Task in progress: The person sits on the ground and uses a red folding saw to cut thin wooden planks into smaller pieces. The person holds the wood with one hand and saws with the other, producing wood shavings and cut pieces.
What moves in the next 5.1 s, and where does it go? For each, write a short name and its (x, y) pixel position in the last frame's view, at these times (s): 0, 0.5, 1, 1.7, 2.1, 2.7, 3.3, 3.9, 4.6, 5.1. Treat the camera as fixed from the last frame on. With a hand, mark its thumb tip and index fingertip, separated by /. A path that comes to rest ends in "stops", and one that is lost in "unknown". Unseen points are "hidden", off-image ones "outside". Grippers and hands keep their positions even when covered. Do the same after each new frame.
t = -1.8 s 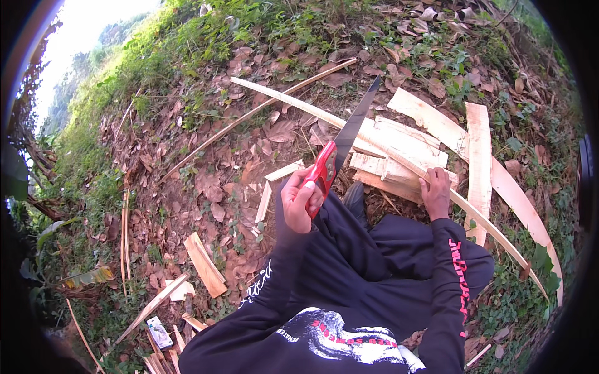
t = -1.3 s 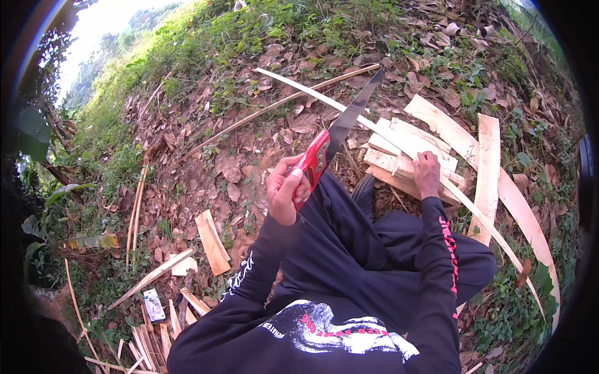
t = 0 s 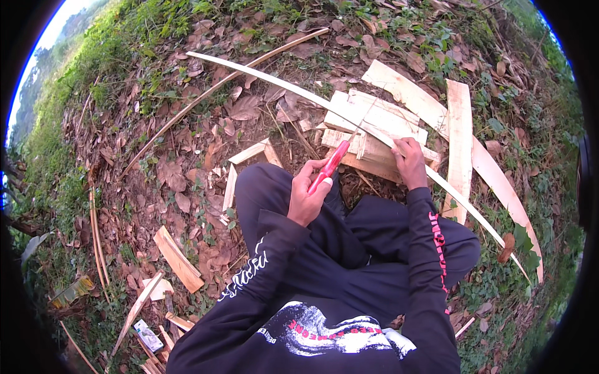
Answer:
hand saw with red handle: (347, 143) (348, 145) (352, 148) (352, 154) (355, 149) (349, 167) (346, 172) (340, 169) stops
left hand: (329, 182)/(329, 165) (328, 184)/(328, 166) (332, 186)/(331, 169) (336, 194)/(332, 177) (338, 193)/(335, 172) (334, 212)/(330, 191) (327, 216)/(325, 195) (319, 215)/(318, 191) stops
right hand: (395, 150)/(396, 141) (383, 120)/(391, 124) (379, 122)/(385, 137) (384, 125)/(385, 135) (382, 123)/(385, 135) (382, 118)/(386, 132) (381, 117)/(385, 131) (381, 116)/(385, 131) (382, 121)/(385, 131) (384, 122)/(385, 130)

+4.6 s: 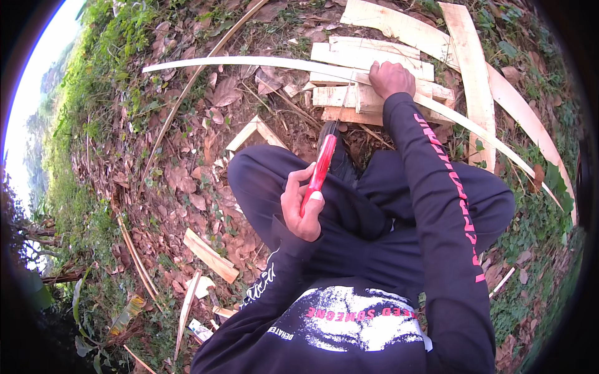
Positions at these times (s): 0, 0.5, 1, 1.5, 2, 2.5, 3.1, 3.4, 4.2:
hand saw with red handle: (331, 137) (331, 136) (340, 123) (342, 105) (345, 100) (343, 103) (334, 153) (341, 113) (342, 104)
left hand: (315, 195)/(313, 169) (314, 192)/(312, 167) (325, 176)/(322, 154) (327, 155)/(327, 136) (334, 149)/(331, 132) (330, 155)/(327, 138) (324, 212)/(319, 186) (340, 160)/(332, 146) (328, 151)/(328, 135)

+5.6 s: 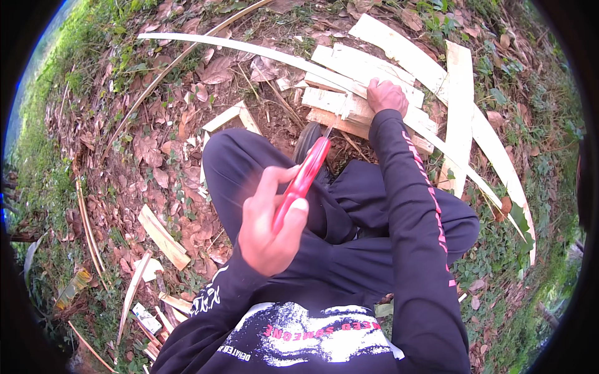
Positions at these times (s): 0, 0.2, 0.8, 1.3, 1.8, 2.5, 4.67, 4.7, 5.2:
hand saw with red handle: (323, 141) (343, 98) (313, 147) (316, 139) (328, 127) (319, 137) (320, 134) (314, 140) (329, 116)
left hand: (298, 200)/(297, 177) (336, 136)/(331, 126) (285, 205)/(286, 182) (290, 194)/(290, 174) (317, 175)/(309, 165) (303, 188)/(304, 185) (306, 183)/(312, 170) (298, 193)/(306, 174) (309, 167)/(312, 166)
right hand: (376, 79)/(382, 90) (376, 80)/(383, 91) (375, 83)/(380, 93) (372, 83)/(376, 92) (372, 83)/(372, 88) (370, 81)/(368, 90) (381, 83)/(386, 93) stops

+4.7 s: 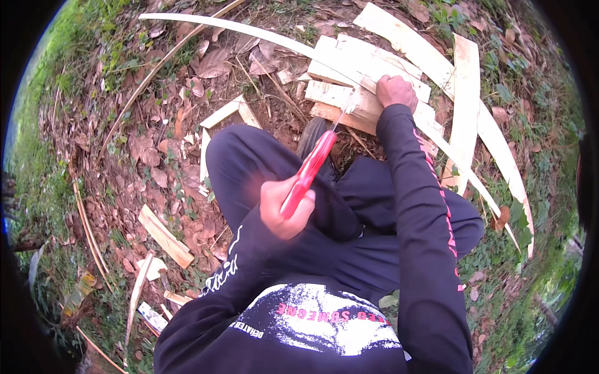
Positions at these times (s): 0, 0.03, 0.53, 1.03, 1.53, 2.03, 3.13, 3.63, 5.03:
hand saw with red handle: (328, 136) (323, 142) (338, 116) (360, 80) (362, 86) (344, 111) (355, 95) (357, 96) (321, 121)
left hand: (315, 188)/(321, 174) (306, 198)/(314, 178) (317, 171)/(321, 170) (345, 123)/(337, 131) (344, 131)/(336, 139) (327, 164)/(327, 164) (337, 143)/(330, 151) (343, 144)/(336, 149) (300, 178)/(297, 183)

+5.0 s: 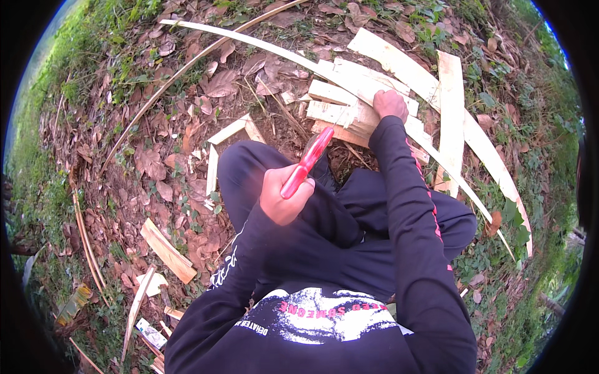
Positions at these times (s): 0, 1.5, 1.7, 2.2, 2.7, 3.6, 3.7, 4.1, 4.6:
hand saw with red handle: (328, 132) (339, 125) (339, 119) (349, 117) (340, 127) (356, 108) (362, 97) (365, 92) (355, 111)
left hand: (310, 182)/(307, 187) (314, 182)/(315, 190) (319, 173)/(317, 182) (324, 167)/(322, 175) (314, 179)/(313, 186) (330, 154)/(333, 156) (340, 136)/(345, 137) (346, 131)/(343, 139) (332, 156)/(331, 164)
right hand: (383, 92)/(386, 98) (372, 87)/(374, 103) (372, 90)/(374, 104) (371, 94)/(375, 103) (373, 95)/(375, 102) stops

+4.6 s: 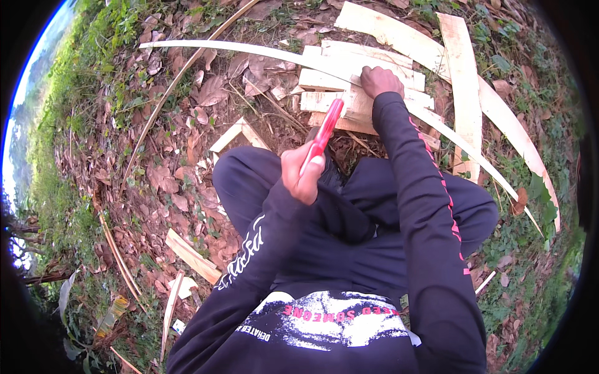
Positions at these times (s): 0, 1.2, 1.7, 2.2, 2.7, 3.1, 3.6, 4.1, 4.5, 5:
hand saw with red handle: (337, 103) (340, 97) (319, 130) (339, 91) (339, 96) (277, 105) (281, 103) (285, 105) (293, 107) (304, 112)
long thin pale wooden strip: (351, 74) (354, 75) (356, 72) (358, 69) (360, 71) (357, 77) (368, 76) (364, 80) (362, 85) (358, 92)
left hand: (318, 159)/(321, 166) (321, 156)/(324, 159) (297, 186)/(306, 189) (326, 141)/(331, 147) (325, 147)/(326, 150) (263, 179)/(276, 179) (279, 164)/(287, 165) (281, 166)/(289, 166) (283, 168)/(288, 170) (284, 173)/(287, 177)

